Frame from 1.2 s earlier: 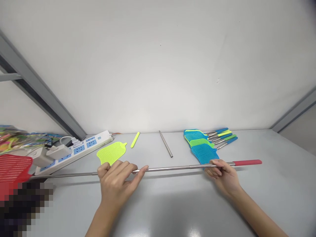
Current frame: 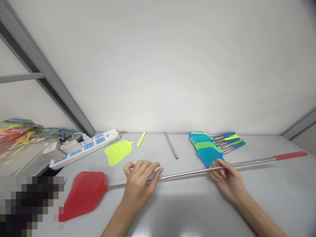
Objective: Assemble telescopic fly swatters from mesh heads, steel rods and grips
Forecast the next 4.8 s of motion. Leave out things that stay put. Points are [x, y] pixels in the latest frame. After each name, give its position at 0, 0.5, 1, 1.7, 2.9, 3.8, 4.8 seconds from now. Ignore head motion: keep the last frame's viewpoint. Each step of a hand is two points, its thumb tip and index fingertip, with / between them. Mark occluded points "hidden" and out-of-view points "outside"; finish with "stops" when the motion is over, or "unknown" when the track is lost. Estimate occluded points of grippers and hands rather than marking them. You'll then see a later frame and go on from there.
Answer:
red telescopic fly swatter: [180, 174] [191, 174] [192, 169] [203, 179] [195, 181] [200, 178] [206, 174]
left hand: [159, 170]/[160, 169] [165, 181]/[161, 181] [161, 173]/[154, 179] [173, 183]/[165, 188] [166, 183]/[160, 189] [168, 182]/[169, 182] [168, 185]/[181, 173]
right hand: [218, 161]/[226, 174] [233, 155]/[238, 169] [236, 155]/[235, 166] [203, 170]/[200, 182] [180, 173]/[179, 207] [178, 171]/[176, 196] [182, 165]/[177, 191]

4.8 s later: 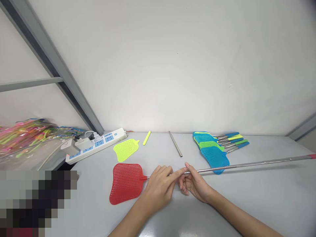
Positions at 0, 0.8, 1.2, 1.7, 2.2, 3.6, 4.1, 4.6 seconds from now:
red telescopic fly swatter: [210, 170] [210, 171] [208, 171] [204, 176] [201, 167] [213, 168] stops
left hand: [174, 179]/[186, 169] [175, 183]/[188, 172] [174, 183]/[188, 172] [172, 177]/[178, 163] [162, 166]/[164, 166] [168, 177]/[165, 183] stops
right hand: [187, 162]/[182, 185] [190, 162]/[181, 186] [189, 162]/[181, 185] [186, 165]/[186, 186] [194, 158]/[200, 174] [200, 162]/[211, 181] [199, 162]/[207, 181] [197, 162]/[203, 181]

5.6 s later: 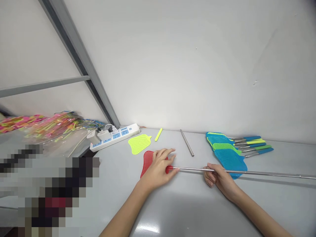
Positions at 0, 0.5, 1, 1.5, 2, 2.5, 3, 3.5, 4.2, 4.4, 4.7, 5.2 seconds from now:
red telescopic fly swatter: [228, 171] [228, 172] [227, 172] [228, 172] [228, 170] [229, 170] [230, 169] [231, 170] [237, 172] [238, 176] [240, 176] [241, 177]
left hand: [178, 170]/[180, 161] [178, 170]/[180, 155] [167, 155]/[166, 146] [157, 147]/[155, 141] [159, 149]/[156, 152] [161, 149]/[158, 150] [160, 149]/[156, 147] [162, 150]/[163, 148] [170, 155]/[170, 153] [171, 156]/[172, 154] [173, 157]/[172, 154] [174, 158]/[173, 155]
right hand: [208, 164]/[216, 181] [208, 163]/[215, 180] [208, 164]/[215, 181] [210, 161]/[216, 179] [212, 160]/[217, 177] [213, 159]/[218, 177] [214, 159]/[218, 177] [214, 160]/[220, 179] [211, 162]/[214, 182] [209, 163]/[210, 184] stops

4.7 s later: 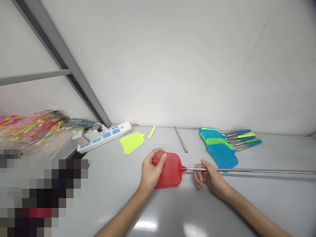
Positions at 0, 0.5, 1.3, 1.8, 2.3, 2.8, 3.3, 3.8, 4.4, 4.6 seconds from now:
red telescopic fly swatter: [231, 170] [232, 171] [234, 172] [235, 172] [227, 167] [219, 163] [221, 163] [224, 163] [228, 166] [226, 166]
left hand: [165, 155]/[165, 152] [166, 156]/[166, 153] [169, 159]/[168, 156] [170, 160]/[169, 158] [163, 151]/[163, 149] [154, 147]/[154, 145] [158, 150]/[158, 148] [163, 154]/[163, 152] [166, 157]/[166, 154] [165, 154]/[165, 152]
right hand: [201, 159]/[203, 180] [200, 160]/[202, 181] [200, 161]/[202, 182] [199, 162]/[203, 183] [201, 159]/[211, 174] [209, 153]/[214, 172] [208, 153]/[205, 173] [206, 155]/[201, 173] [204, 157]/[196, 177] [202, 157]/[192, 174]

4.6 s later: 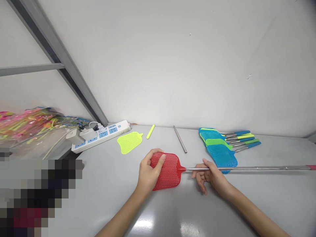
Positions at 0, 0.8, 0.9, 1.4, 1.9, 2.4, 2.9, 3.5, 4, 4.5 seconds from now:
red telescopic fly swatter: [227, 169] [214, 158] [215, 159] [220, 164] [223, 169] [224, 173] [227, 171] [211, 159] [206, 159] [207, 162]
left hand: [164, 156]/[163, 153] [157, 150]/[157, 148] [159, 151]/[159, 148] [163, 156]/[163, 153] [167, 161]/[167, 160] [169, 163]/[170, 162] [169, 162]/[170, 161] [159, 152]/[159, 148] [159, 151]/[158, 148] [159, 152]/[159, 151]
right hand: [201, 159]/[192, 176] [225, 147]/[226, 156] [226, 147]/[228, 156] [229, 152]/[238, 162] [227, 155]/[235, 167] [217, 160]/[224, 173] [219, 159]/[224, 171] [235, 149]/[238, 153] [235, 149]/[241, 155] [235, 152]/[240, 161]

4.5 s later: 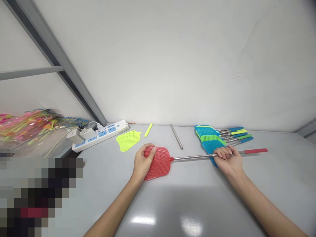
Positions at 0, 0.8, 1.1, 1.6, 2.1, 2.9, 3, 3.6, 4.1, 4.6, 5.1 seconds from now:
red telescopic fly swatter: [201, 157] [203, 158] [202, 159] [203, 160] [203, 160] [205, 163] [204, 163] [202, 166] [202, 166] [202, 167] [204, 169]
left hand: [156, 149]/[156, 147] [157, 150]/[157, 150] [157, 151]/[158, 150] [159, 152]/[159, 151] [159, 152]/[159, 151] [161, 153]/[161, 153] [161, 153]/[161, 153] [163, 155]/[163, 155] [164, 156]/[163, 156] stops
right hand: [227, 147]/[232, 155] [226, 147]/[231, 157] [225, 148]/[230, 158] [223, 149]/[227, 159] [221, 150]/[226, 160] [217, 152]/[222, 162] [216, 153]/[221, 163] [212, 154]/[214, 164] [210, 156]/[210, 166] [205, 158]/[205, 168] [200, 161]/[197, 154]

